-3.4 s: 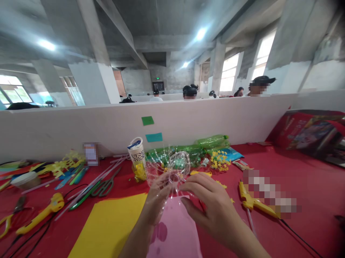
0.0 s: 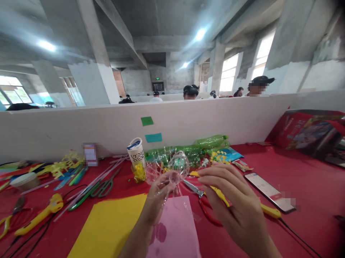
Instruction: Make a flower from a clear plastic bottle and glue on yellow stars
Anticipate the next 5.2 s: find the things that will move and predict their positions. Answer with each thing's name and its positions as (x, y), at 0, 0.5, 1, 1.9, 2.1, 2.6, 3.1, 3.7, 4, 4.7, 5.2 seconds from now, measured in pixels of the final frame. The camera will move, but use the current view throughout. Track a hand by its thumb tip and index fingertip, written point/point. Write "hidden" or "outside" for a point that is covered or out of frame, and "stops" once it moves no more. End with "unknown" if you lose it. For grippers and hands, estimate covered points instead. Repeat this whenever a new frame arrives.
right hand: (206, 188)/(198, 186) (187, 181)/(184, 183) (184, 189)/(181, 196) (183, 194)/(176, 199) (184, 195)/(174, 199) (184, 190)/(180, 195) (183, 185)/(178, 187) (182, 186)/(179, 178) (187, 188)/(182, 181) (202, 192)/(189, 188) (182, 188)/(177, 193)

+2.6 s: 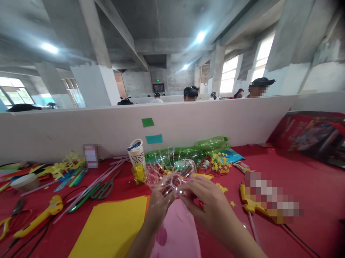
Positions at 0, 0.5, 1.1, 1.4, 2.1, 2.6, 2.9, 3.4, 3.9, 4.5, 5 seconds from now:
clear plastic bottle flower: (174, 178) (175, 178) (175, 178) (172, 177) (173, 177) (175, 177) (172, 174) (171, 175) (169, 174) (171, 175) (171, 177)
left hand: (179, 188)/(177, 173) (180, 189)/(178, 176) (180, 188)/(179, 174) (177, 185)/(176, 174) (177, 186)/(177, 174) (178, 185)/(178, 175) (177, 184)/(177, 173) (176, 184)/(175, 172) (171, 182)/(169, 172) (175, 185)/(173, 174) (174, 184)/(174, 173)
right hand: (185, 193)/(181, 198) (184, 188)/(179, 189) (183, 188)/(180, 180) (188, 191)/(183, 183) (204, 195)/(191, 191) (183, 191)/(178, 195) (180, 193)/(175, 197) (182, 192)/(174, 193) (179, 194)/(171, 196) (183, 198)/(174, 191) (190, 204)/(185, 201)

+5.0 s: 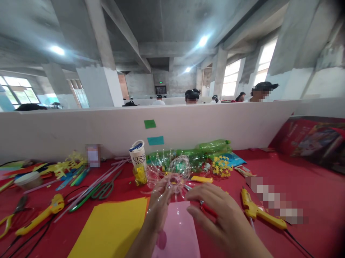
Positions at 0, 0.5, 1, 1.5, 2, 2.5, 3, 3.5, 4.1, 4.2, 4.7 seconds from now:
left hand: (175, 186)/(175, 175) (180, 188)/(180, 177) stops
right hand: (191, 207)/(187, 204) (197, 193)/(189, 193) (187, 192)/(184, 183) (187, 196)/(183, 202) (182, 201)/(177, 209) (186, 197)/(180, 203) (188, 201)/(179, 197) (186, 220)/(182, 211) (180, 203)/(172, 196) (180, 201)/(172, 194) (177, 203)/(170, 203)

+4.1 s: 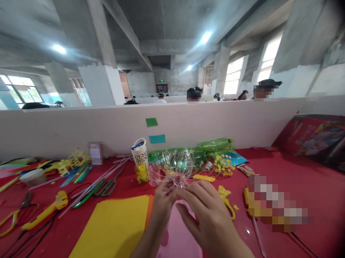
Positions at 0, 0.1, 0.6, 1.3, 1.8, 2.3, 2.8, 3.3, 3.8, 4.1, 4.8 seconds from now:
left hand: (182, 187)/(180, 177) (183, 189)/(181, 177) (183, 191)/(181, 180) (178, 184)/(174, 173) (183, 186)/(181, 175) (185, 187)/(184, 178) (183, 187)/(182, 176) (183, 186)/(181, 176) (181, 185)/(181, 175) (182, 185)/(182, 175) (181, 184)/(179, 173)
right hand: (182, 201)/(175, 194) (182, 200)/(175, 192) (179, 202)/(172, 201) (178, 217)/(169, 203) (210, 194)/(199, 187) (191, 190)/(185, 189) (189, 190)/(186, 187) (189, 193)/(184, 195) (185, 195)/(184, 206) (188, 195)/(186, 203) (210, 198)/(204, 195)

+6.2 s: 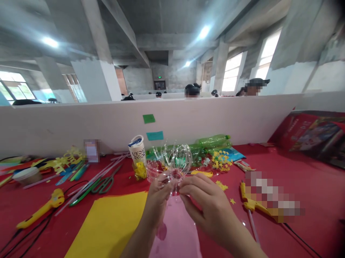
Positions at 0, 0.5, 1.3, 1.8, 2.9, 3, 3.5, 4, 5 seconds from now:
clear plastic bottle flower: (174, 173) (175, 172) (175, 173) (178, 174) (175, 174) (174, 173) (175, 173) (175, 174) (180, 177)
left hand: (178, 179)/(178, 168) (178, 180)/(180, 170) (180, 182)/(179, 172) (180, 183)/(181, 172) (177, 182)/(180, 172) (176, 182)/(179, 172) (177, 182)/(179, 172) (180, 185)/(179, 168) (181, 185)/(184, 172)
right hand: (186, 195)/(179, 200) (185, 193)/(180, 200) (205, 189)/(198, 189) (193, 184)/(186, 181) (189, 190)/(185, 195) (187, 193)/(182, 198) (186, 194)/(181, 204) (188, 195)/(181, 196) (193, 185)/(190, 186)

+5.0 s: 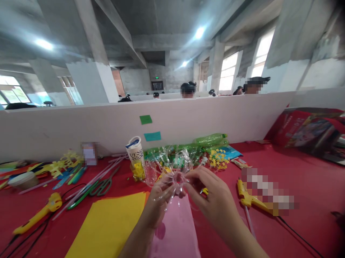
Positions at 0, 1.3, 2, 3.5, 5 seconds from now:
left hand: (178, 184)/(180, 172) (174, 184)/(176, 170) (176, 182)/(178, 174) (171, 180)/(173, 169) (178, 185)/(180, 174)
right hand: (188, 184)/(185, 184) (184, 193)/(180, 195) (190, 185)/(184, 186) (183, 194)/(177, 202) (191, 183)/(189, 189)

